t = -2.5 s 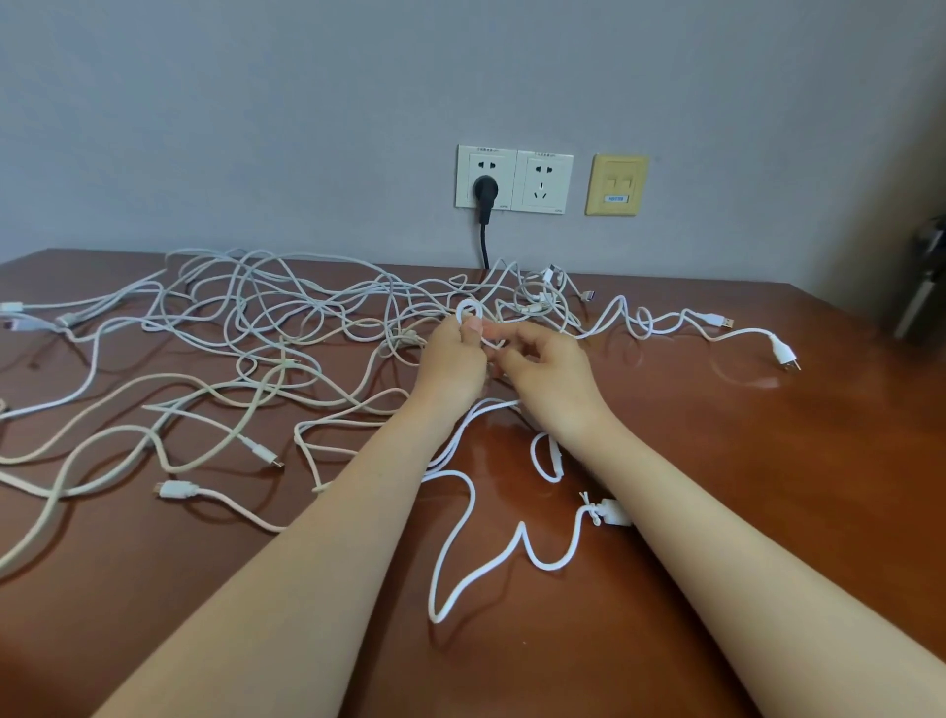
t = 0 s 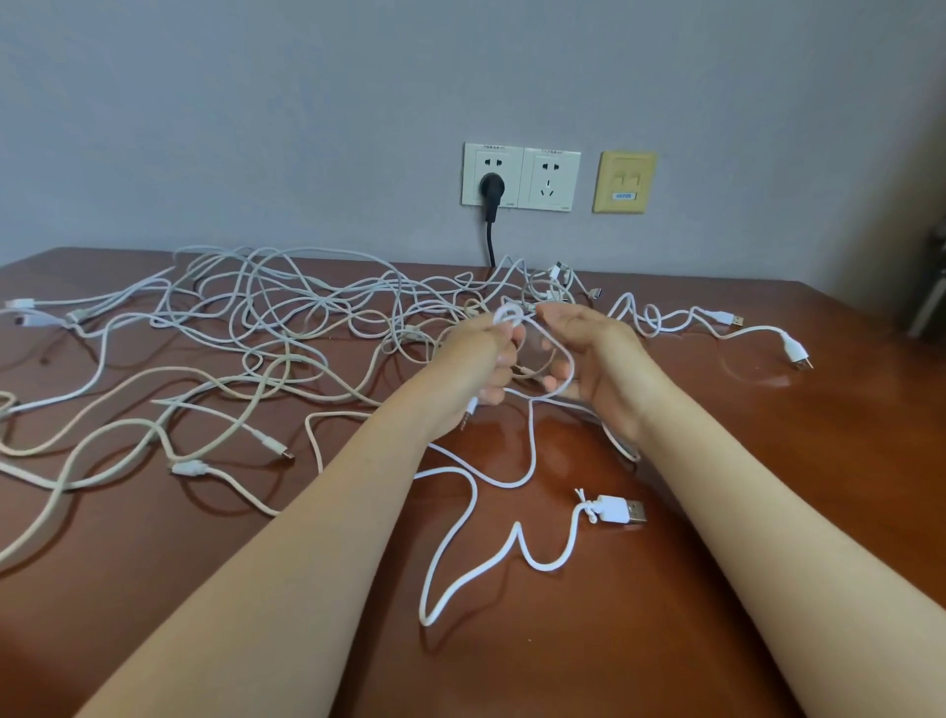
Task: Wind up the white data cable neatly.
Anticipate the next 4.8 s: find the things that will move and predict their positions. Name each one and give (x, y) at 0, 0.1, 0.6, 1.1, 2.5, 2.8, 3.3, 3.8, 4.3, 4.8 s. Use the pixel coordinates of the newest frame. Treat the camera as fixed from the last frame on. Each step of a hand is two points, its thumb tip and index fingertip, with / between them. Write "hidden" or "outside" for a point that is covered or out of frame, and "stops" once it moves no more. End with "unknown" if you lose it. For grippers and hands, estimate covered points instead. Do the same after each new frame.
white cable with audio jack plugs: (513, 317) (501, 307) (510, 304) (515, 310) (485, 365) (501, 380) (521, 376) (539, 350) (498, 316) (507, 310)
left hand: (503, 326)/(520, 339) (486, 310)/(503, 322) (505, 301)/(517, 327) (515, 306)/(530, 325) (461, 269)/(500, 327) (511, 266)/(565, 338) (545, 301)/(571, 348) (539, 338)/(547, 362) (478, 299)/(495, 324) (496, 297)/(509, 328)
right hand: (539, 322)/(530, 313) (528, 331)/(524, 315) (528, 330)/(522, 336) (517, 339)/(521, 363) (494, 336)/(483, 337) (519, 338)/(523, 320) (526, 356)/(515, 352) (547, 343)/(525, 344) (504, 354)/(501, 372) (511, 365)/(513, 387)

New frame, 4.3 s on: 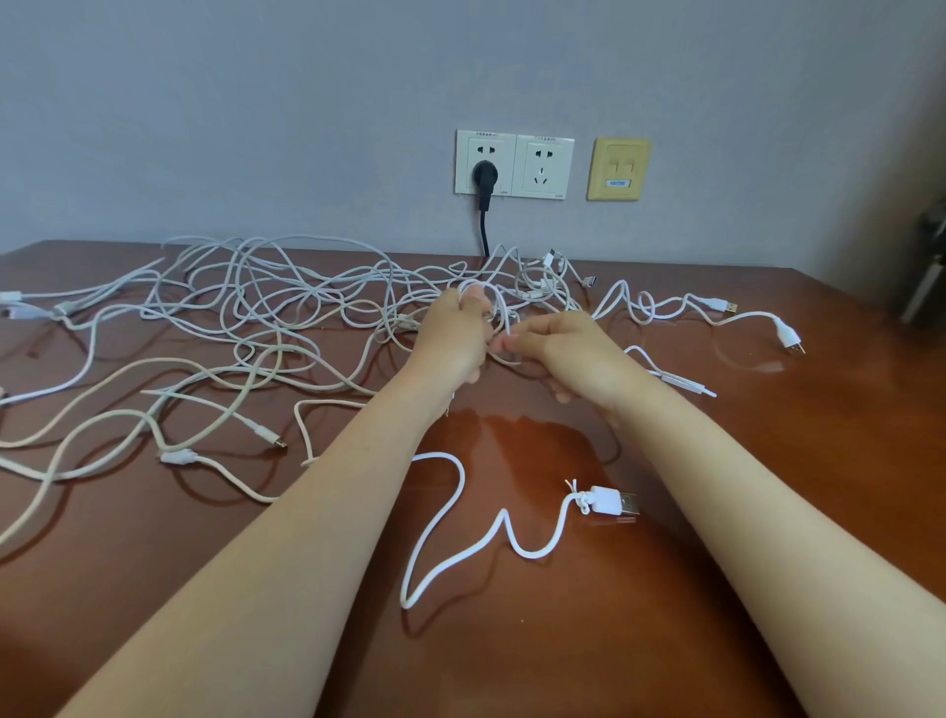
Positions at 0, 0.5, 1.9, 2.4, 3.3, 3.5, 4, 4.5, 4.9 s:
white cable with audio jack plugs: (491, 303) (499, 297) (450, 359) (463, 359) (519, 341) (503, 329) (481, 306) (472, 326) (458, 358)
left hand: (470, 286)/(488, 311) (488, 284)/(501, 315) (428, 305)/(460, 288) (469, 296)/(474, 313) (539, 297)/(535, 339) (510, 290)/(514, 324) (460, 272)/(481, 294) (462, 290)/(480, 306) (439, 285)/(455, 301)
right hand: (497, 341)/(494, 359) (504, 352)/(506, 373) (509, 347)/(497, 359) (477, 336)/(466, 338) (535, 291)/(515, 305) (538, 300)/(513, 292) (493, 329)/(489, 362) (493, 351)/(495, 375) (477, 361)/(502, 392)

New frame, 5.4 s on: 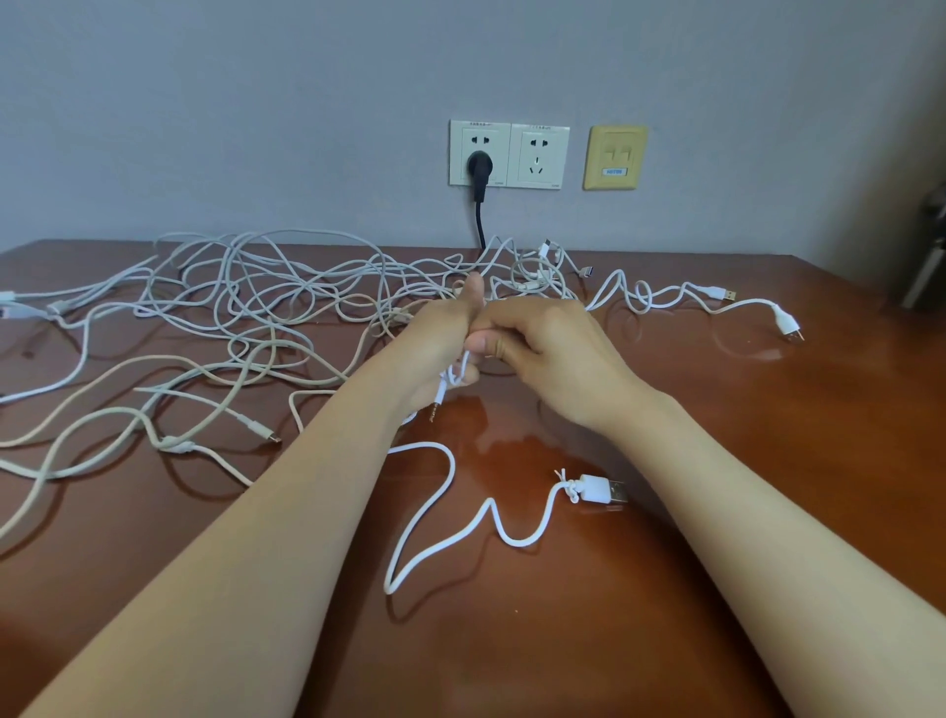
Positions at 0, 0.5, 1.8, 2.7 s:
white cable with audio jack plugs: (458, 366) (476, 364) (503, 315) (494, 309)
left hand: (484, 270)/(484, 323) (489, 260)/(502, 335) (511, 281)/(513, 317) (495, 253)/(497, 311)
right hand: (466, 334)/(465, 350) (496, 323)/(494, 334) (532, 276)/(517, 297) (485, 330)/(493, 387)

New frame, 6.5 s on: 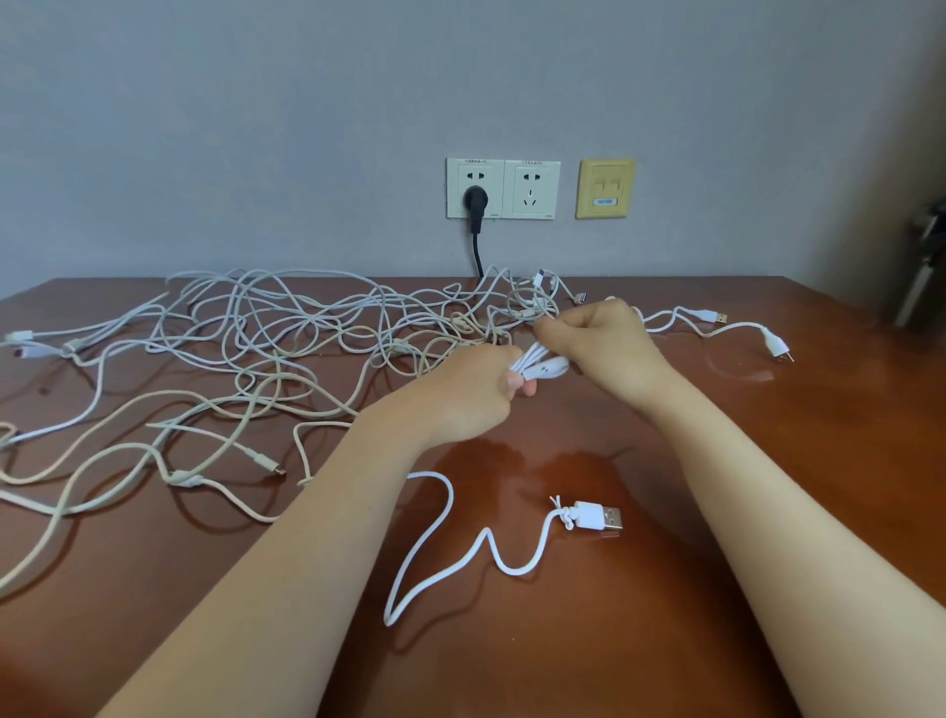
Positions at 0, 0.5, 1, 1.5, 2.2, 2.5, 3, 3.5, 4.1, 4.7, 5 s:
white cable with audio jack plugs: (538, 363) (528, 369) (560, 374) (481, 317) (517, 375) (529, 389) (535, 324) (504, 312) (500, 339) (511, 337) (522, 329)
right hand: (536, 325)/(568, 360) (550, 335)/(538, 344) (544, 359)/(527, 354) (479, 348)/(486, 364) (513, 349)/(506, 358) (513, 351)/(513, 368) (522, 336)/(516, 346) (497, 347)/(508, 365) (509, 311)/(518, 304) (520, 311)/(515, 303) (544, 306)/(544, 301)

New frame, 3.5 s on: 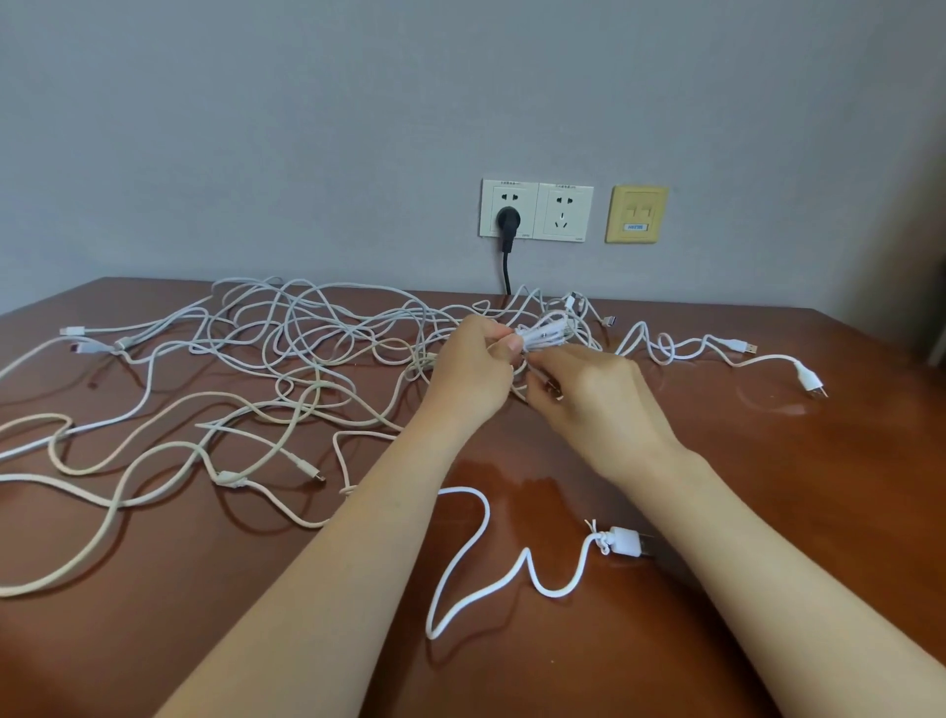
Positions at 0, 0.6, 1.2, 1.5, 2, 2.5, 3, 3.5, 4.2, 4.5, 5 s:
white cable with audio jack plugs: (544, 335) (538, 360) (549, 359) (560, 352) (556, 357) (556, 344) (547, 341) (552, 330) (537, 336) (549, 340) (553, 339)
left hand: (513, 331)/(520, 335) (544, 342)/(546, 328) (558, 351)/(563, 326) (545, 351)/(568, 313) (554, 370)/(584, 345) (557, 337)/(561, 366) (556, 335)/(558, 381) (557, 332)/(561, 350) (528, 328)/(543, 332) (538, 331)/(555, 323) (546, 329)/(571, 297)
right hand: (537, 369)/(546, 386) (549, 334)/(560, 328) (560, 335)/(557, 327) (583, 330)/(585, 326) (578, 327)/(579, 321) (577, 324)/(578, 320) (568, 330)/(572, 328) (569, 325)/(575, 319) (543, 340)/(546, 334) (548, 347)/(550, 346) (555, 327)/(564, 322)

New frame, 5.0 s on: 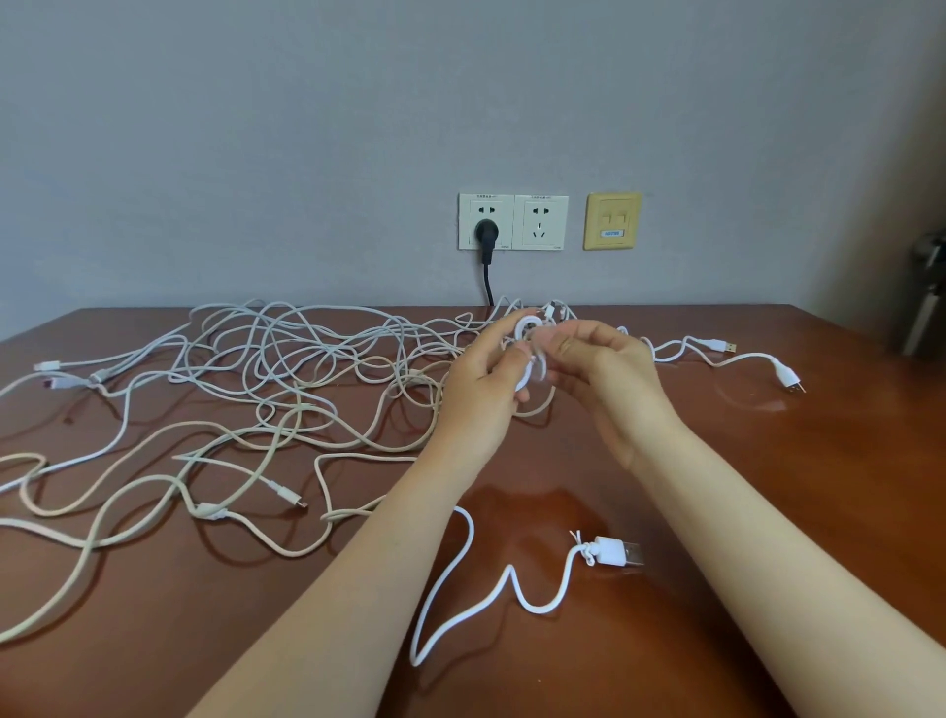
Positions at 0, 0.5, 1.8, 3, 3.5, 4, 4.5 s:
white cable with audio jack plugs: (529, 351) (536, 341) (518, 343) (533, 356) (504, 358) (508, 352) (498, 330)
left hand: (522, 341)/(545, 308) (528, 340)/(541, 293) (519, 352)/(522, 350) (545, 366)/(537, 337) (516, 347)/(515, 341) (517, 347)/(515, 332) (495, 325)/(513, 324)
right hand: (531, 339)/(539, 333) (538, 361)/(558, 336) (506, 343)/(508, 351) (551, 334)/(543, 313) (522, 358)/(508, 348) (509, 358)/(505, 344) (503, 382)/(507, 348)

